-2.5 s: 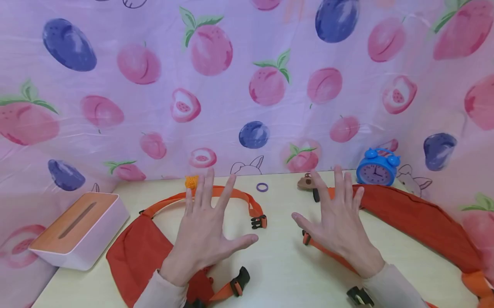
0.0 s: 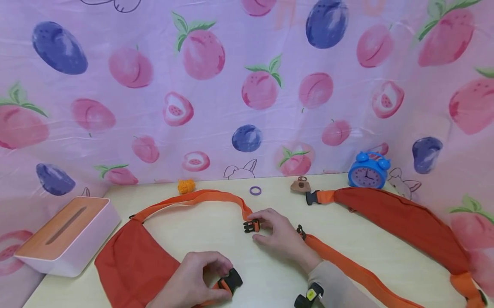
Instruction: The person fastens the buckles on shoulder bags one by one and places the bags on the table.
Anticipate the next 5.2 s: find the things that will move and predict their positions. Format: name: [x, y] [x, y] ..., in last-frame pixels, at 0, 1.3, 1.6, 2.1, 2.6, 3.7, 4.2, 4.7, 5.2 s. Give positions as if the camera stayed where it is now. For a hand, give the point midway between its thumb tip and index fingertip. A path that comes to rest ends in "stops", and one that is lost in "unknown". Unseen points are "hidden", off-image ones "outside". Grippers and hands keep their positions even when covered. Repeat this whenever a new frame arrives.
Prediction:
red-orange shoulder bag: [137, 264] [134, 265] [134, 265] [133, 265] [131, 263] [140, 255] stops
left hand: [235, 270] [237, 268] [236, 267] [234, 265] [229, 244] [235, 222] stops
right hand: [250, 221] [255, 214] [255, 212] [253, 215] [252, 214] [247, 218] [248, 218] [248, 221] [247, 222]

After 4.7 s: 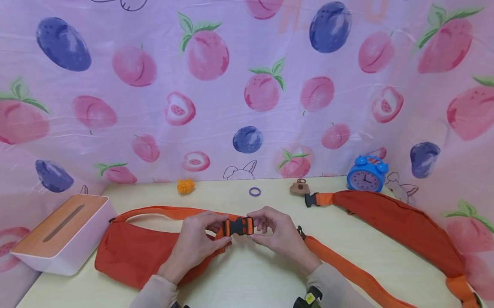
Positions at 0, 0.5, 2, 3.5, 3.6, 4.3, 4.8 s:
red-orange shoulder bag: [144, 253] [145, 253] [155, 258] stops
left hand: [232, 223] [233, 224] [234, 223] [269, 193] [275, 191] [301, 191] [306, 196]
right hand: [249, 222] [247, 223] [247, 215] [301, 211] [303, 213] [301, 224] [316, 225]

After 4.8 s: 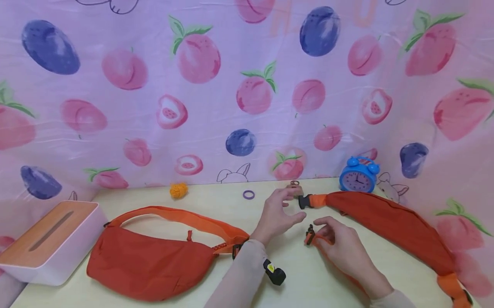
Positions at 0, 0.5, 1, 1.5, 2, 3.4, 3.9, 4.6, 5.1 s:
red-orange shoulder bag: [394, 222] [395, 223] [394, 222] [394, 222] [389, 224] [388, 227] stops
left hand: [300, 197] [302, 201] [302, 201] [306, 205] [302, 202] [306, 207] [306, 207] [301, 207] [300, 210]
right hand: [310, 226] [317, 221] [310, 224] [312, 225] [313, 224] [318, 212] [317, 214] stops

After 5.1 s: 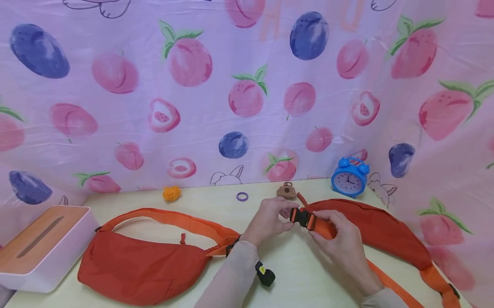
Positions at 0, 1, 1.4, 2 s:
left hand: [293, 211] [296, 209] [289, 196] [290, 190]

